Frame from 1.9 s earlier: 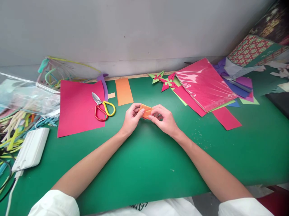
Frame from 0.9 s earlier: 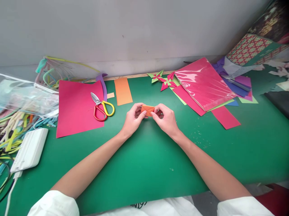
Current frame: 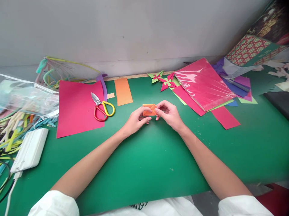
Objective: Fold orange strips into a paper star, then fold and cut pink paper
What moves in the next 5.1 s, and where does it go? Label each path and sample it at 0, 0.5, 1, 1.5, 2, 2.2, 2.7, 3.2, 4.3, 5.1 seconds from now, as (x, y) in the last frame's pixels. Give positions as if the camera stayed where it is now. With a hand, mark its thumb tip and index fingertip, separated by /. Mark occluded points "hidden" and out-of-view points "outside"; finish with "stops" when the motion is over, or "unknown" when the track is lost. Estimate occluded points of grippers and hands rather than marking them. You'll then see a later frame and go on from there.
right hand: (155, 111)/(158, 110) (152, 113)/(154, 114) (154, 115)/(155, 117) (155, 116)/(156, 118) (152, 113)/(154, 113) (153, 111)/(156, 112) (155, 110)/(157, 111) (155, 110)/(158, 110) (153, 111)/(155, 112) (150, 115)/(150, 113)

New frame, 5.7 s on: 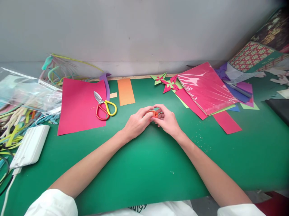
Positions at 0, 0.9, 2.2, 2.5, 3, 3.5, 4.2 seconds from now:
folded orange paper piece: (154, 113) (155, 113) (154, 114) (151, 113) stops
left hand: (151, 119)/(154, 115) (150, 118)/(157, 107) (150, 112)/(150, 112) (149, 113)/(150, 109) (149, 113)/(149, 109) (147, 112)/(146, 107) (149, 113)/(149, 107)
right hand: (151, 119)/(152, 108) (152, 116)/(152, 116) (154, 112)/(153, 113) stops

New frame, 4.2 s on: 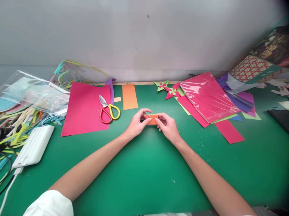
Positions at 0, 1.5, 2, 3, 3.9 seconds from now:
left hand: (152, 118)/(152, 112) (152, 118)/(153, 119) (152, 118)/(149, 122) (154, 120)/(151, 124) (151, 116)/(153, 120)
right hand: (156, 119)/(155, 118) (158, 118)/(157, 112) (155, 120)/(154, 121) (156, 119)/(156, 122) (159, 117)/(158, 112)

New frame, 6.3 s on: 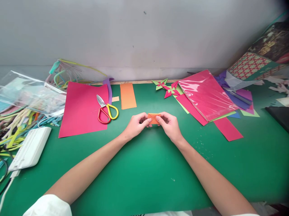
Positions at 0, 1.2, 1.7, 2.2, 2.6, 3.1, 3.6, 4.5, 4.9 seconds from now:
left hand: (153, 120)/(151, 123) (153, 122)/(153, 121) (153, 121)/(150, 121) (149, 115)/(148, 116) (152, 119)/(149, 120) (152, 119)/(149, 122) (152, 119)/(150, 121) (151, 118)/(150, 108) (153, 120)/(152, 118)
right hand: (156, 117)/(155, 119) (156, 118)/(151, 115) (155, 119)/(153, 113) (153, 120)/(152, 122) (151, 121)/(151, 120) (155, 117)/(154, 121) (155, 117)/(154, 116) (154, 119)/(155, 109) (155, 117)/(155, 122)

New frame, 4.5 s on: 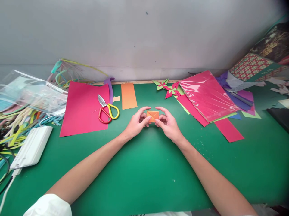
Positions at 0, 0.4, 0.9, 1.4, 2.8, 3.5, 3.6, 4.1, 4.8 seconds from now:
left hand: (152, 118)/(151, 108) (153, 120)/(153, 118) (153, 120)/(153, 122) (147, 118)/(152, 108) (152, 118)/(150, 121) (153, 118)/(151, 122) (152, 118)/(151, 122) (152, 117)/(148, 123) (152, 119)/(147, 124)
right hand: (154, 119)/(155, 109) (156, 117)/(156, 122) (157, 117)/(157, 122) (157, 116)/(157, 109) (154, 120)/(155, 122) stops

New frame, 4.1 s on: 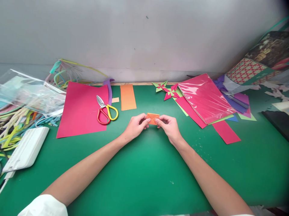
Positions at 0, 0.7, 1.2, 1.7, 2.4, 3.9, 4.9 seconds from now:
folded orange paper piece: (153, 119) (154, 121) (155, 121) (167, 111) (169, 111) (169, 111) hidden
red and yellow scissors: (104, 109) (104, 109) (104, 109) (104, 109) (108, 107) (135, 104) (137, 104)
large pink paper sheet: (84, 110) (84, 110) (84, 110) (84, 110) (84, 110) (79, 109) (170, 109)
left hand: (151, 119)/(147, 124) (151, 121)/(146, 126) (152, 121)/(149, 126) (134, 108)/(130, 106) (108, 112)/(103, 100) (97, 108)/(95, 95) (130, 106)/(128, 105)
right hand: (155, 119)/(156, 122) (153, 122)/(154, 122) (153, 122)/(153, 123) (167, 112)/(170, 104) (175, 110)/(176, 103) (173, 111)/(170, 106) (184, 107)/(188, 101)

